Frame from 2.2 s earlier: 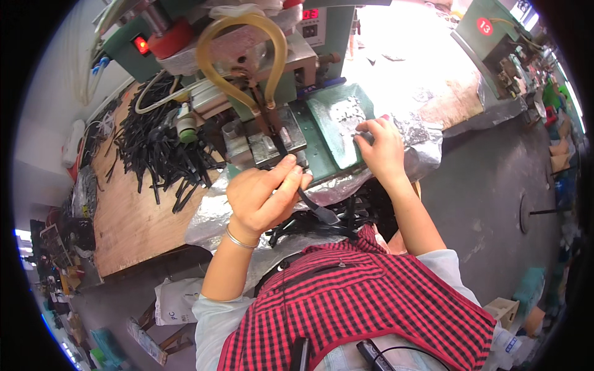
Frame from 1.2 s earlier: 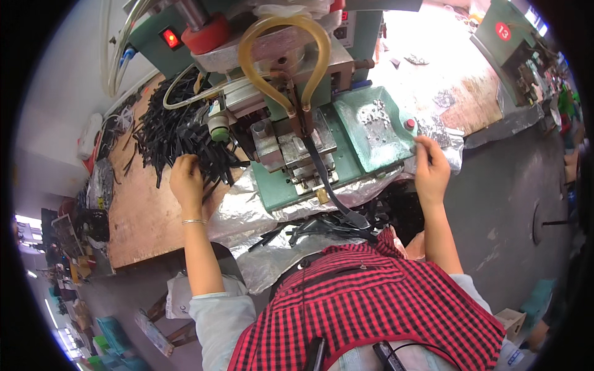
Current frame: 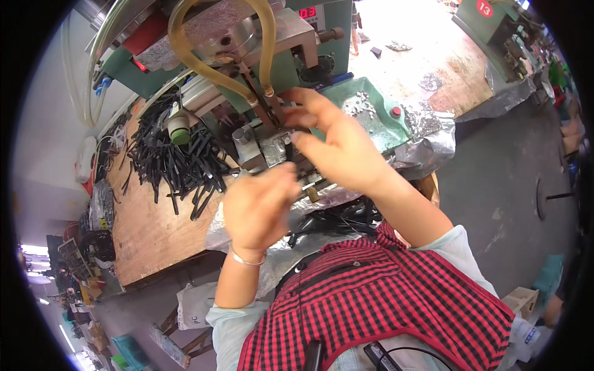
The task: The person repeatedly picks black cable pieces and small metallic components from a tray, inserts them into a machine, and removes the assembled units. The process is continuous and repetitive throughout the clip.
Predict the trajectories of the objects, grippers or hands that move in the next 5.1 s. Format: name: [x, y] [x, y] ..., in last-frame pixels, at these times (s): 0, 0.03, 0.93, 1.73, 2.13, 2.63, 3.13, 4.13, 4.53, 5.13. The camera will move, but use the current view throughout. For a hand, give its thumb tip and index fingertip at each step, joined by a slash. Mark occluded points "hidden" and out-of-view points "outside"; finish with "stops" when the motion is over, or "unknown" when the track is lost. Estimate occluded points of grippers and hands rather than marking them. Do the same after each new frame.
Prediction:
black plastic strip with flared end: [293, 173] [301, 187] [306, 186] [306, 186] [306, 186] hidden hidden hidden hidden hidden
black plastic strip with flared end: hidden hidden hidden [185, 190] [217, 183] [295, 197] [312, 186] [311, 182] [311, 182] hidden
left hand: [283, 178]/[280, 171] [306, 184]/[306, 176] [225, 245]/[224, 240] [196, 185]/[197, 190] [210, 172]/[212, 172] [298, 199]/[299, 193] [313, 180]/[315, 177] [199, 179]/[193, 187] [168, 191]/[165, 189] [223, 191]/[219, 187]
right hand: [296, 139]/[287, 93] [300, 135]/[290, 90] [379, 118]/[380, 112] [411, 140]/[408, 133] [300, 127]/[307, 97] [295, 153]/[295, 96] [382, 132]/[384, 126] [403, 136]/[402, 130] [362, 125]/[358, 116] [292, 136]/[291, 102]

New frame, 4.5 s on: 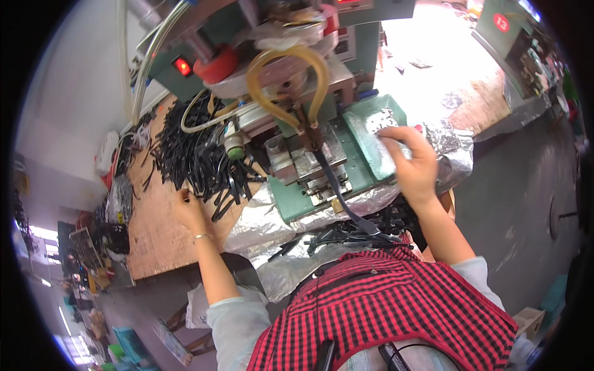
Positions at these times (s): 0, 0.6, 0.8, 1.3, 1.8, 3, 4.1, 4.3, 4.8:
black plastic strip with flared end: hidden hidden hidden hidden hidden [226, 181] [339, 197] stops
left hand: [190, 192]/[187, 190] [255, 197]/[252, 193] [342, 194]/[339, 189] [351, 190]/[346, 187] [342, 219]/[341, 202] [230, 170]/[230, 174] [347, 190]/[345, 187] [345, 194]/[346, 186] [230, 178]/[228, 171]
right hand: [387, 141]/[383, 133] [323, 149]/[324, 117] [339, 144]/[325, 118] [404, 131]/[401, 119] [390, 145]/[393, 141] [334, 134]/[332, 122] [402, 147]/[402, 140] [397, 144]/[401, 141] [393, 133]/[392, 127]

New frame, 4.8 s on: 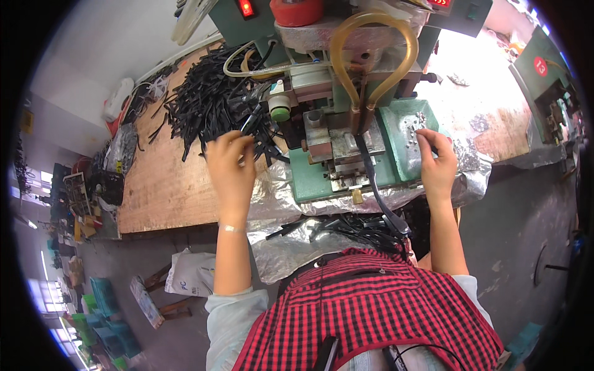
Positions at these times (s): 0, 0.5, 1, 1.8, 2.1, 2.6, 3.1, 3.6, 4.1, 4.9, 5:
black plastic strip with flared end: hidden hidden [240, 152] [366, 187] [367, 191] [365, 188] [365, 188] [365, 188] hidden hidden hidden
black plastic strip with flared end: hidden hidden hidden hidden hidden hidden hidden [226, 149] [224, 172] [251, 131] [306, 192]
left hand: [247, 148]/[247, 139] [222, 151]/[218, 144] [243, 146]/[248, 151] [371, 183]/[376, 180] [369, 185]/[374, 178] [221, 170]/[219, 162] [232, 175]/[232, 169] [234, 141]/[227, 141] [213, 167]/[222, 168] [264, 124]/[269, 118] [327, 165]/[323, 158]
right hand: [421, 138]/[422, 132] [458, 171]/[458, 164] [363, 132]/[373, 112] [434, 133]/[437, 120] [408, 147]/[411, 144] [422, 136]/[422, 133] [413, 138]/[416, 137] [424, 148]/[427, 147] [434, 151]/[433, 144] [358, 138]/[366, 104] [359, 154]/[369, 101]

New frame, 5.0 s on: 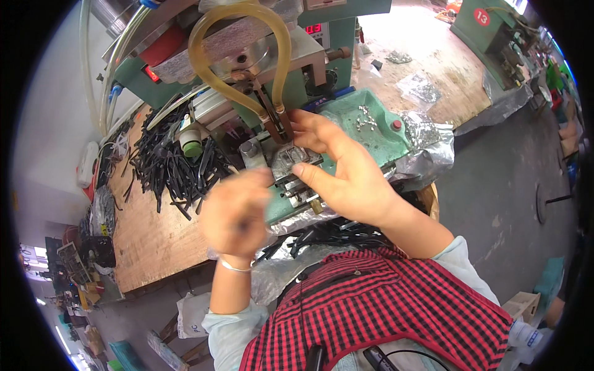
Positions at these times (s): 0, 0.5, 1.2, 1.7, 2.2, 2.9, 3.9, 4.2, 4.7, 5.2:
black plastic strip with flared end: [243, 221] [312, 197] [315, 197] [315, 197] [315, 197] hidden hidden hidden hidden hidden
black plastic strip with flared end: hidden hidden hidden [196, 223] [219, 185] [319, 197] [321, 197] [321, 197] [321, 197] hidden
black plastic strip with flared end: hidden hidden hidden hidden hidden hidden hidden hidden [194, 176] [170, 166]
left hand: [264, 189]/[258, 183] [324, 195]/[320, 188] [161, 199]/[157, 205] [190, 209]/[195, 215] [210, 181]/[216, 185] [326, 190]/[321, 190] [218, 206]/[217, 199] [170, 189]/[165, 187] [196, 166]/[199, 170] [174, 160]/[176, 160]
right hand: [296, 168]/[294, 115] [373, 146]/[374, 136] [366, 132]/[363, 126] [419, 157]/[418, 151] [302, 143]/[306, 118] [388, 116]/[391, 98] [359, 129]/[357, 123] [409, 152]/[409, 146] [332, 137]/[330, 130] [290, 153]/[299, 116]

